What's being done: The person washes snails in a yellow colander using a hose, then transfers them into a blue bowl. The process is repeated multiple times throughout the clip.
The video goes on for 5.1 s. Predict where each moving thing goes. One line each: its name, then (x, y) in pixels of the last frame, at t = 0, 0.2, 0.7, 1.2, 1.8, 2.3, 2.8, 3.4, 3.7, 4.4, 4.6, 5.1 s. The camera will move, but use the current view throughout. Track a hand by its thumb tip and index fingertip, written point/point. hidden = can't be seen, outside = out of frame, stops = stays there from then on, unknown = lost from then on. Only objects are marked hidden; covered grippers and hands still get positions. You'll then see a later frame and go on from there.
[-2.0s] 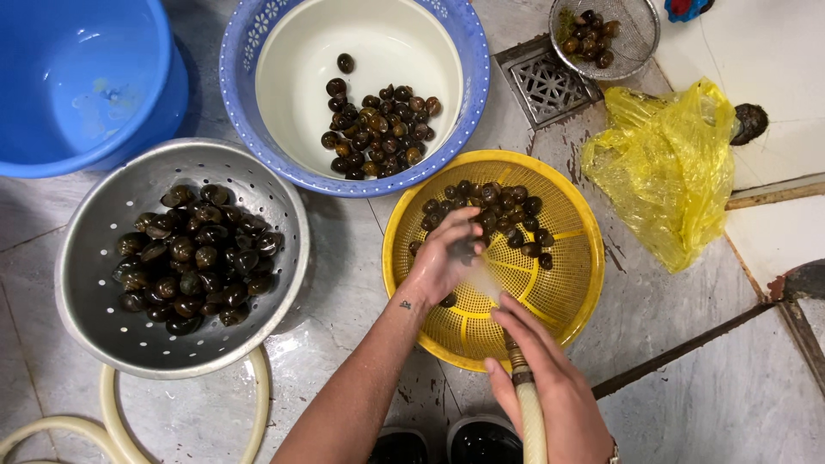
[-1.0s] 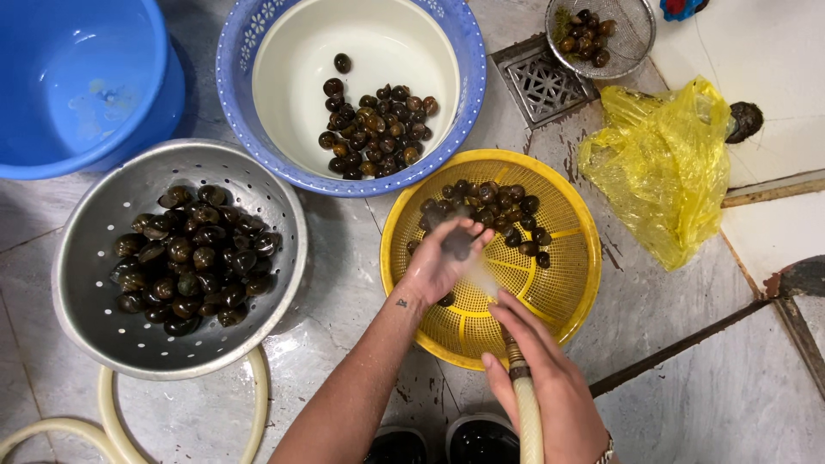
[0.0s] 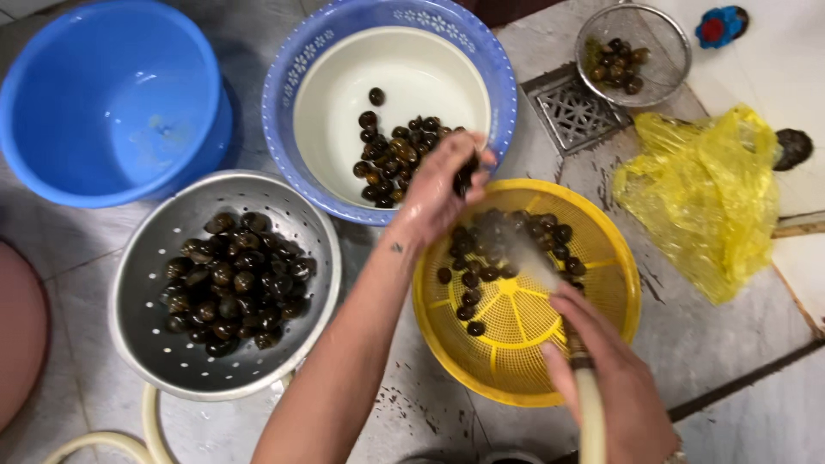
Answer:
cream water hose: (586, 383) (614, 382) (645, 395) (589, 405) (601, 415) (575, 427) (565, 431) (560, 431) (562, 430) (559, 430) (569, 425) (560, 428)
handful of dark snails: (464, 173) (424, 129) hidden hidden hidden hidden hidden hidden hidden hidden hidden hidden
handful of dark snails: hidden hidden hidden hidden (515, 253) (497, 272) (492, 281) (495, 278) (487, 279) (487, 277) (490, 272) (489, 284)
left hand: (471, 138)/(486, 141) (430, 115)/(442, 104) (420, 181)/(411, 143) (488, 159)/(478, 149) (509, 264)/(551, 242) (492, 243)/(506, 233) (486, 250)/(508, 240) (486, 248)/(513, 253) (483, 249)/(505, 262) (484, 249)/(501, 258) (486, 245)/(506, 261) (486, 245)/(494, 279)
right hand: (542, 352)/(552, 293) (578, 353)/(588, 306) (607, 363)/(620, 320) (547, 377)/(553, 320) (562, 380)/(569, 330) (533, 393)/(536, 338) (526, 397)/(532, 341) (520, 397)/(527, 343) (521, 395)/(529, 340) (521, 398)/(525, 341) (529, 390)/(535, 335) (521, 396)/(525, 339)

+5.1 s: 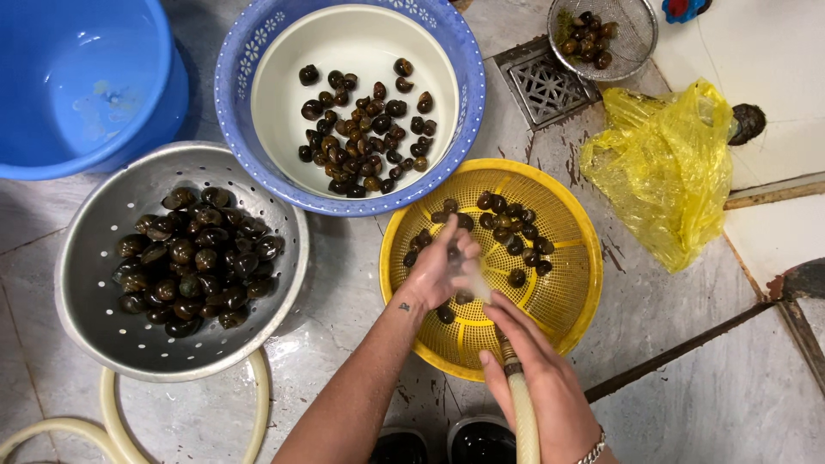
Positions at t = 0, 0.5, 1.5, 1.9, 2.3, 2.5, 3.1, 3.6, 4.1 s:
left hand: (452, 216)/(460, 250) (456, 215)/(477, 231) (464, 224)/(480, 223) (474, 232)/(488, 217) (452, 219)/(477, 225) (455, 217)/(475, 223) (463, 220)/(479, 220) (452, 211)/(481, 217) (467, 219)/(484, 211)

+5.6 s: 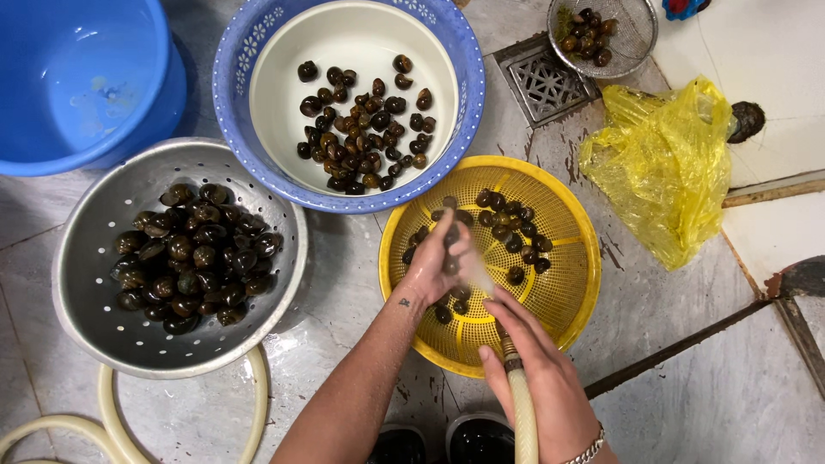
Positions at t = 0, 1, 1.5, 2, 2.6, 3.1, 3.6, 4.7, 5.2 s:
cream water hose: (518, 382) (596, 349) (597, 355) (573, 363) (528, 373) (521, 380) (521, 380) stops
handful of dark snails: (452, 249) (411, 114) hidden hidden hidden hidden hidden hidden hidden
handful of dark snails: hidden hidden hidden (477, 213) (458, 238) (458, 236) (463, 242) (465, 248) (465, 248)
left hand: (451, 209)/(461, 243) (424, 91)/(423, 81) (553, 289)/(562, 232) (492, 221)/(509, 201) (448, 208)/(474, 200) (455, 210)/(470, 204) (466, 215)/(478, 212) (477, 235)/(478, 231) (475, 234)/(480, 230)
right hand: (482, 352)/(488, 298) (565, 317)/(575, 272) (565, 323)/(571, 284) (538, 330)/(544, 283) (490, 343)/(492, 291) (482, 353)/(485, 300) (483, 353)/(488, 298) (491, 348)/(499, 295) (490, 349)/(497, 295)

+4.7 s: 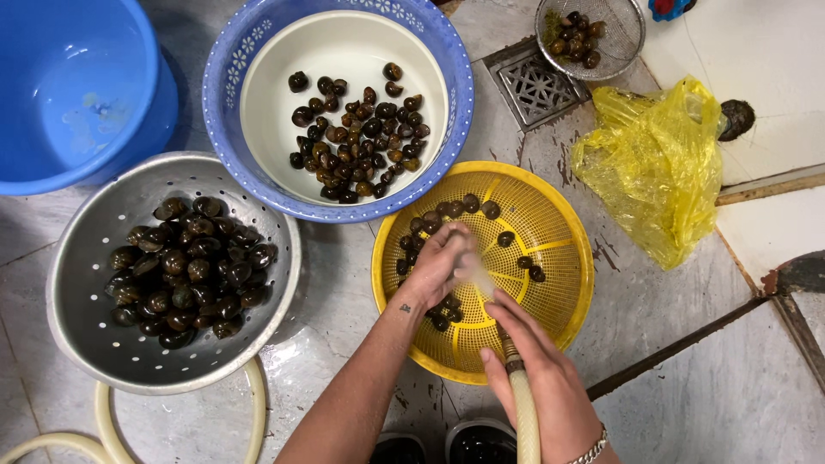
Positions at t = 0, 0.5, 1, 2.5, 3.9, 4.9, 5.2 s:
left hand: (469, 241)/(469, 236) (467, 240)/(471, 236) (453, 220)/(468, 213) (452, 221)/(468, 211) (445, 214)/(469, 224) (450, 214)/(473, 217) (464, 223)/(477, 223)

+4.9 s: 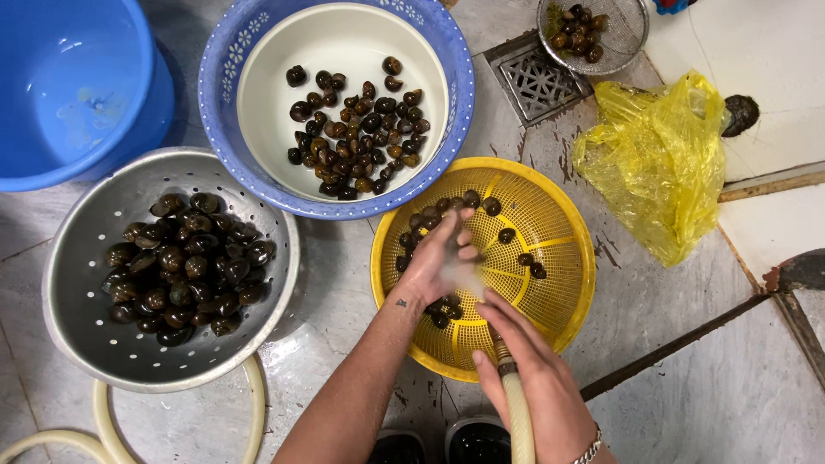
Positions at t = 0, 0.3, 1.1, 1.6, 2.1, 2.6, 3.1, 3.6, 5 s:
cream water hose: (513, 385) (512, 384) (543, 364) (542, 372) (524, 394) (527, 392) (514, 400) (518, 398) (519, 394)
handful of dark snails: (452, 246) (459, 244) (412, 157) hidden hidden hidden hidden hidden hidden
handful of dark snails: hidden hidden hidden hidden (430, 272) (459, 269) (446, 258) (441, 243) (451, 266)
left hand: (451, 210)/(474, 213) (465, 220)/(478, 219) (422, 126)/(439, 120) (387, 169)/(412, 173) (446, 302)/(461, 273) (466, 246)/(471, 263) (444, 226)/(467, 230) (446, 231)/(453, 229) (465, 258)/(474, 253)
right hand: (474, 357)/(478, 301) (475, 356)/(478, 301) (506, 335)/(508, 286) (504, 336)/(508, 300) (488, 368)/(488, 321) (488, 361)/(496, 313) (474, 372)/(478, 317) (482, 368)/(482, 318) (481, 363)/(483, 311)

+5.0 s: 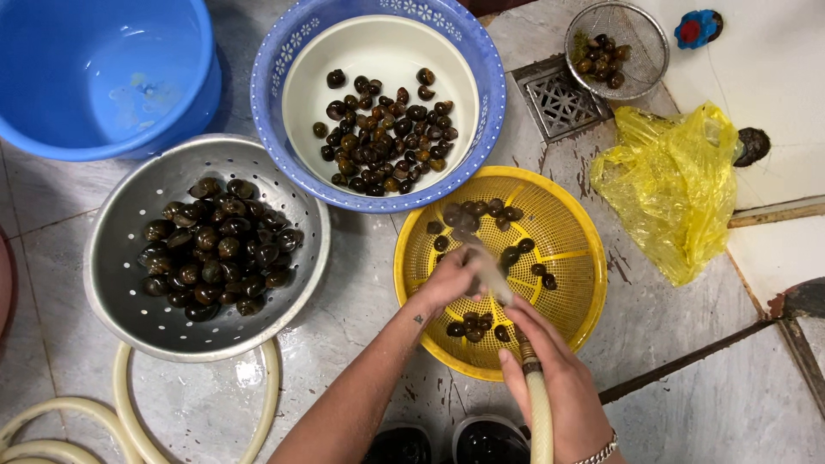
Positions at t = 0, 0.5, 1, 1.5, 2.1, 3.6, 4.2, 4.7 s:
left hand: (484, 261)/(492, 257) (482, 249)/(493, 258) (483, 262)/(497, 248) (486, 269)/(495, 249) (466, 234)/(484, 234) (466, 225)/(481, 255) (475, 235)/(492, 247) (468, 235)/(493, 243)

